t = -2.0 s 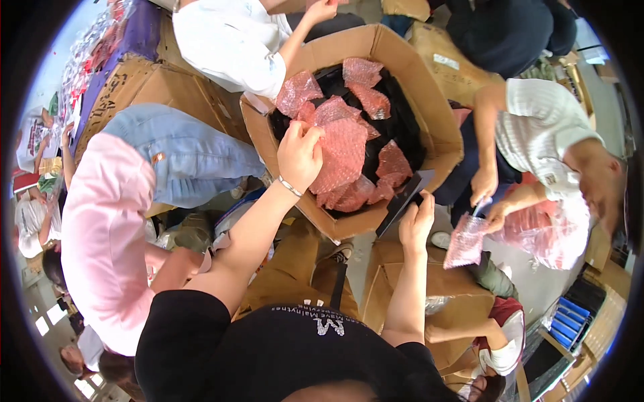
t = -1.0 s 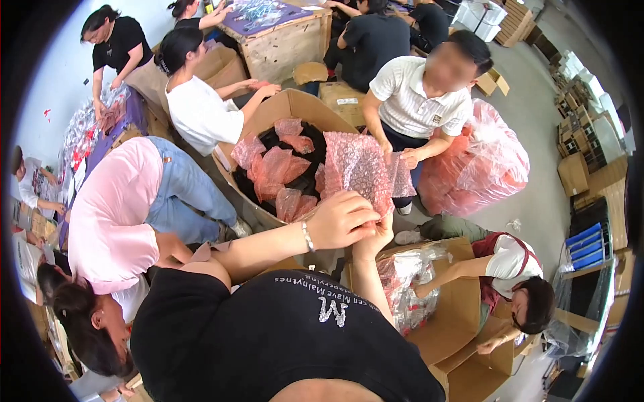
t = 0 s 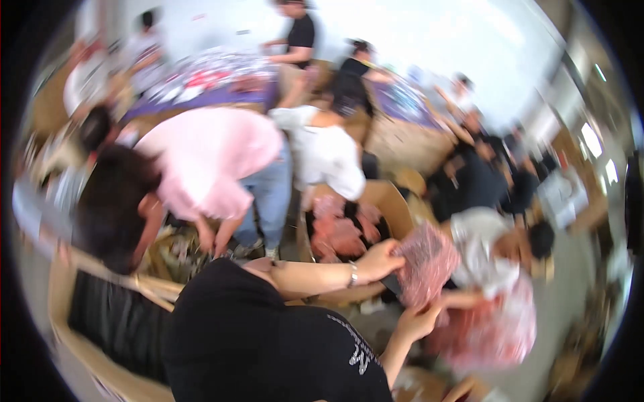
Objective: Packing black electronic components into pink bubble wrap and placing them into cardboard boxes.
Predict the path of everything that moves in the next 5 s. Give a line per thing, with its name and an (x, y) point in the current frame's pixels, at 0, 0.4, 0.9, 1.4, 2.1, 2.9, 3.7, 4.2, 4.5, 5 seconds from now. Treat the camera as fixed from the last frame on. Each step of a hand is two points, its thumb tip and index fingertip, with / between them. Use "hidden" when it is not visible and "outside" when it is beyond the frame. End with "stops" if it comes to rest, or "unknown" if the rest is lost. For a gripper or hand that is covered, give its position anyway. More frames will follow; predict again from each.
pink bubble wrap pouch: (427, 263) (353, 281) (398, 270) (424, 329) (408, 335) (357, 377) hidden hidden hidden hidden
flat black plastic component: (425, 263) (411, 266) (396, 269) (419, 317) (407, 336) hidden hidden hidden hidden hidden
pink bubble wrap pouch: hidden hidden hidden hidden hidden hidden (344, 235) (345, 227) (335, 225) (332, 227)
left hand: (403, 261)/(404, 254) (343, 273)/(339, 274) (357, 265)/(366, 281) (413, 326)/(424, 317) (397, 341)/(398, 337) (317, 289)/(311, 291) (345, 248)/(346, 249) (339, 219)/(344, 214) (335, 216)/(337, 213) (334, 220)/(338, 217)
right hand: (424, 298)/(430, 299) (365, 281)/(370, 286) (396, 292)/(404, 278) (444, 357)/(458, 350) (403, 341)/(411, 341) (365, 370)/(362, 375) (348, 259)/(350, 258) (344, 271)/(345, 271) (341, 271)/(346, 272) (348, 269)/(351, 271)

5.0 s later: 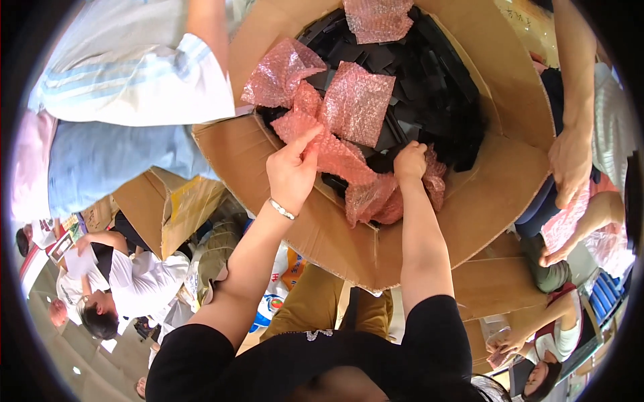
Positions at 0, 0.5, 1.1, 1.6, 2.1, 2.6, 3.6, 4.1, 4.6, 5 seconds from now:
pink bubble wrap pouch: (324, 149) (373, 209) outside outside outside outside (466, 385) (466, 331) (435, 303) hidden
flat black plastic component: (387, 159) (432, 312) (461, 399) outside outside outside outside (469, 335) hidden hidden
left hand: (314, 145)/(316, 128) (393, 239)/(394, 223) outside outside outside outside outside/(477, 396) (440, 369)/(457, 359) (324, 180)/(325, 180) (357, 69)/(360, 62)
right hand: (405, 151)/(412, 149) (458, 333)/(454, 318) (464, 401)/(464, 398) outside outside outside outside/(448, 397) (470, 336)/(478, 332) (448, 283)/(449, 284) (442, 181)/(451, 172)

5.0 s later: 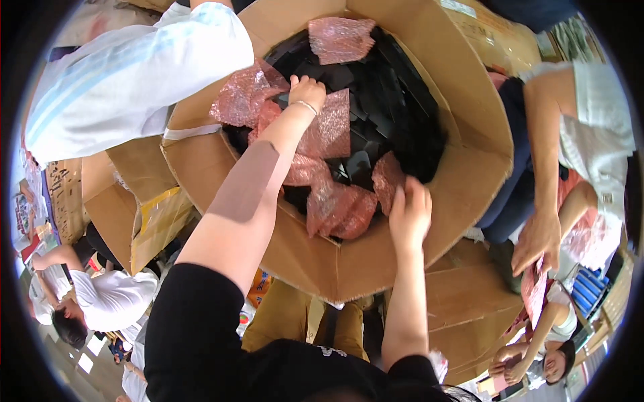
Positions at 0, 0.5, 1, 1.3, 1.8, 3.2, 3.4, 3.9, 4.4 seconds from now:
pink bubble wrap pouch: (327, 125) (315, 132) (313, 214) outside outside outside hidden hidden hidden
flat black plastic component: hidden hidden (433, 269) (432, 388) outside outside outside outside outside
left hand: (320, 87)/(323, 81) (296, 144)/(286, 140) (248, 145)/(280, 134) outside unknown
right hand: (401, 190)/(410, 181) (412, 116)/(416, 117) (465, 293)/(459, 285) (460, 396)/(453, 392) outside outside outside outside outside

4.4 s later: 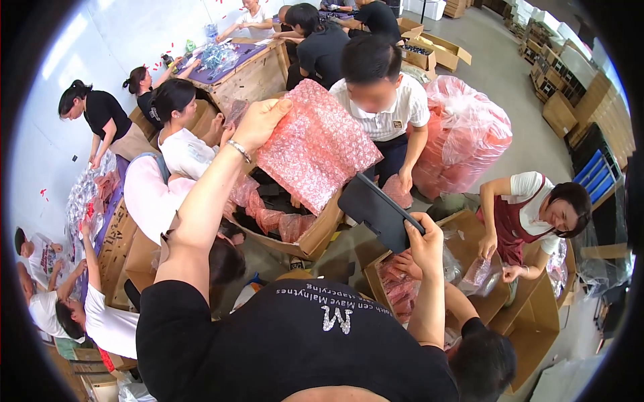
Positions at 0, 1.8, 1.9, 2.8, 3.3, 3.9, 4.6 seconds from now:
pink bubble wrap pouch: (316, 146) (360, 174) (358, 178) (367, 211) (376, 230) (422, 310) hidden
flat black plastic component: (378, 212) (377, 177) (373, 179) (368, 213) (376, 230) hidden hidden
left hand: (289, 100)/(286, 117) (348, 199)/(354, 187) (350, 203)/(356, 191) (352, 196)/(357, 199) (369, 217)/(373, 217) (282, 230)/(282, 232) (250, 198)/(249, 198)
right hand: (409, 221)/(409, 220) (392, 190)/(400, 184) (393, 189)/(400, 184) (379, 241)/(384, 237) (383, 260)/(398, 243) (393, 299)/(400, 304) (281, 197)/(286, 196)

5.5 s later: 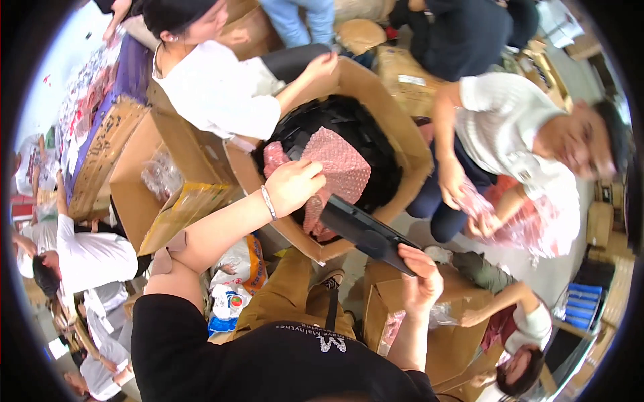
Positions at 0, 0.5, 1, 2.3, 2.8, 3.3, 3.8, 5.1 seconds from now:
pink bubble wrap pouch: (337, 169) (439, 305) (457, 381) (452, 383) (424, 381) (424, 349) (422, 326) hidden
flat black plastic component: (370, 235) (428, 331) (454, 369) (464, 368) (427, 360) (419, 342) hidden hidden
pink bubble wrap pouch: hidden hidden hidden hidden hidden (276, 177) (276, 177) (264, 165)
left hand: (315, 190)/(314, 185) (403, 306)/(405, 303) outside (451, 359)/(465, 348) (422, 346)/(430, 343) (387, 323)/(390, 316) (314, 283)/(316, 280) (281, 170)/(283, 163)
right hand: (402, 266)/(406, 265) (422, 350)/(426, 348) (432, 386)/(441, 385) (438, 394)/(465, 374) (421, 387)/(425, 367) (419, 354)/(430, 348) (438, 326)/(442, 320) (300, 196)/(297, 190)

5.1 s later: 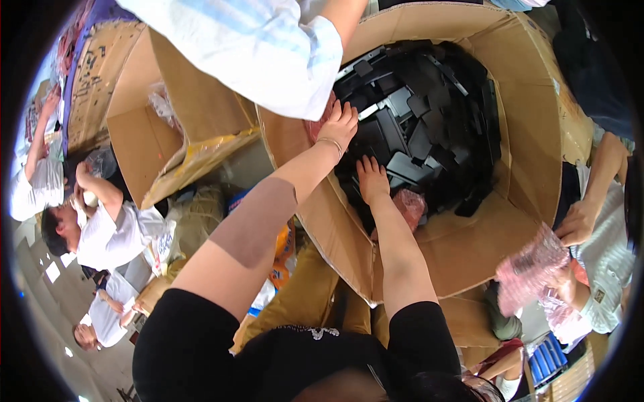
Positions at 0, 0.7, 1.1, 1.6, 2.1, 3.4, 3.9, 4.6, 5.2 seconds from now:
pink bubble wrap pouch: (322, 121) (349, 189) (438, 360) outside outside outside outside outside outside
flat black plastic component: hidden (393, 236) (447, 383) outside outside outside outside outside outside
left hand: (346, 132)/(351, 119) (346, 171)/(333, 165) (428, 363)/(446, 350) outside outside outside outside outside outside
right hand: (362, 171)/(361, 160) (412, 259)/(419, 252) (437, 391)/(442, 382) outside outside outside outside outside outside

